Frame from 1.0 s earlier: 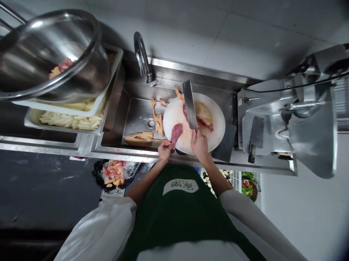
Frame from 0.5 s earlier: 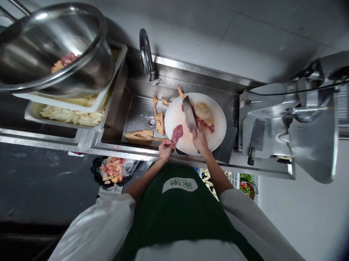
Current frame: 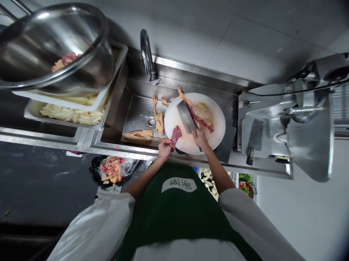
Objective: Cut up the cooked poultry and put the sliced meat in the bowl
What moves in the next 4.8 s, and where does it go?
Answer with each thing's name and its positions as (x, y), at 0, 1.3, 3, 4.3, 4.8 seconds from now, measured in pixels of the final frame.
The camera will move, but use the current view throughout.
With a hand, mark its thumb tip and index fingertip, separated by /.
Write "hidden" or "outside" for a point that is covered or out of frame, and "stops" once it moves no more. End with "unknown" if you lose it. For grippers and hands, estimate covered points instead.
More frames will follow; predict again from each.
steel cleaver: (187, 118) (186, 118) (228, 141) (211, 139) (220, 145)
small dark red piece of poultry meat: (176, 134) (177, 135) (187, 123) (15, 9) hidden
long pink strip of poultry meat: (195, 117) (195, 117) (195, 117) (195, 117) (188, 121)
left hand: (175, 141)/(171, 142) (175, 140)/(170, 142) (190, 115)/(190, 108) outside unknown
right hand: (193, 131)/(192, 132) (190, 133)/(190, 135) (222, 157)/(217, 160) (208, 156)/(206, 159) (216, 159)/(211, 162)

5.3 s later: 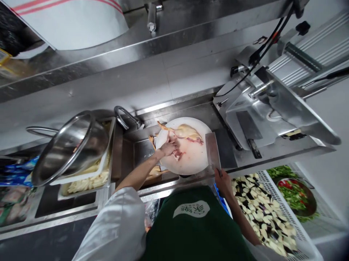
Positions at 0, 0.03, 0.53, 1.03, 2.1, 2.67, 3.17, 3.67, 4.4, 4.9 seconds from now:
steel cleaver: (213, 152) (211, 151) (200, 151) (196, 156) (195, 154) (188, 151) (181, 151) (179, 147) (177, 114) (174, 119)
long pink strip of poultry meat: (176, 149) (176, 148) (171, 147) (174, 151) (172, 149) (176, 156) (175, 157) (180, 158) (182, 158) (184, 157)
left hand: (172, 151)/(177, 151) (172, 151)/(176, 151) (168, 144)/(165, 145) (165, 151)/(164, 152) (173, 153)/(169, 153) (163, 152)/(160, 152) (161, 156)/(160, 157) (174, 175)/(176, 175) (177, 176)/(177, 178) (179, 177)/(178, 179)
right hand: (215, 169)/(214, 174) (215, 169)/(213, 173) (206, 168)/(206, 173) (205, 171)/(206, 173) (203, 167)/(204, 169) (200, 165)/(200, 166) (192, 163)/(194, 163) (188, 160)/(189, 160) (182, 149)/(184, 147) unknown

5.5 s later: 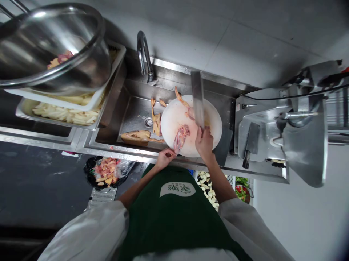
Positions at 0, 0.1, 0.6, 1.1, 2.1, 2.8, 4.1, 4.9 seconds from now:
steel cleaver: (198, 100) (190, 113) (186, 120) (185, 122) (183, 126) (185, 121) (189, 124) (182, 127)

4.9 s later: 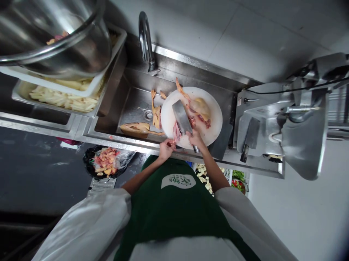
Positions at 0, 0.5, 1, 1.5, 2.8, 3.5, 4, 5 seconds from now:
steel cleaver: (182, 118) (178, 119) (181, 121) (195, 100) (194, 107) (187, 119) (200, 98) (186, 122)
long pink strip of poultry meat: (177, 133) (176, 133) (176, 134) (184, 129) (180, 131) (180, 131) (184, 130) (188, 127)
left hand: (178, 143)/(174, 144) (177, 143)/(174, 144) (177, 142)/(174, 143) (177, 140)/(174, 142) (176, 145)/(173, 146) (181, 135)/(179, 135) (175, 140)/(174, 141) (184, 137)/(185, 135)

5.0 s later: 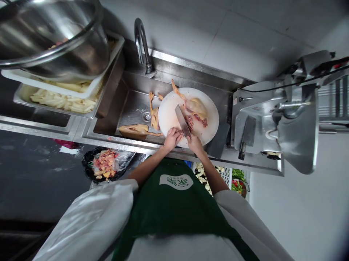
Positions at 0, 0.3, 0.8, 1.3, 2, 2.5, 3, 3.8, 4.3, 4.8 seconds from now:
steel cleaver: (183, 122) (190, 118) (180, 121) (188, 126) (179, 119) (199, 109) (202, 145) (46, 14) (180, 117) (187, 136)
long pink strip of poultry meat: (185, 126) (183, 129) (187, 126) (181, 129) (187, 124) (186, 126) (190, 132) (115, 82) (12, 13) (46, 38)
left hand: (182, 136)/(183, 134) (169, 132)/(170, 131) (179, 138)/(180, 135) (182, 132)/(181, 130) (178, 130)/(179, 130) (180, 136)/(181, 131) (195, 138)/(196, 131) unknown
right hand: (189, 139)/(188, 139) (195, 140)/(195, 141) (185, 136)/(184, 136) (192, 140)/(192, 140) (182, 136)/(181, 134) (198, 126)/(197, 130) (195, 154)/(196, 160) (76, 70)/(88, 81) (173, 136)/(176, 142) (181, 149)/(180, 153)

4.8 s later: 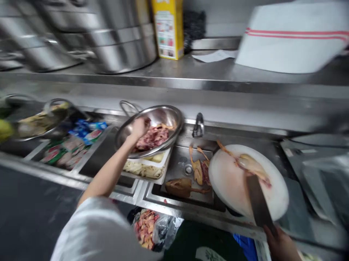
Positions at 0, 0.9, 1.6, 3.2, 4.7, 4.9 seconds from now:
steel cleaver: (259, 202) (290, 222) (277, 199) (273, 186) (245, 187) (245, 172)
yellow-skinned poultry leg quarter: (251, 166) (251, 166) (243, 173) (246, 180) (253, 178) (255, 180)
left hand: (151, 124)/(150, 123) (241, 169)/(232, 162) (236, 175)/(233, 166) (239, 191)/(232, 180) (242, 183)/(239, 180) (243, 182)/(240, 181)
right hand: (259, 221)/(259, 227) (300, 253)/(295, 256) (293, 226)/(292, 229) (283, 209)/(279, 211) (248, 205)/(243, 205) (246, 193)/(241, 193)

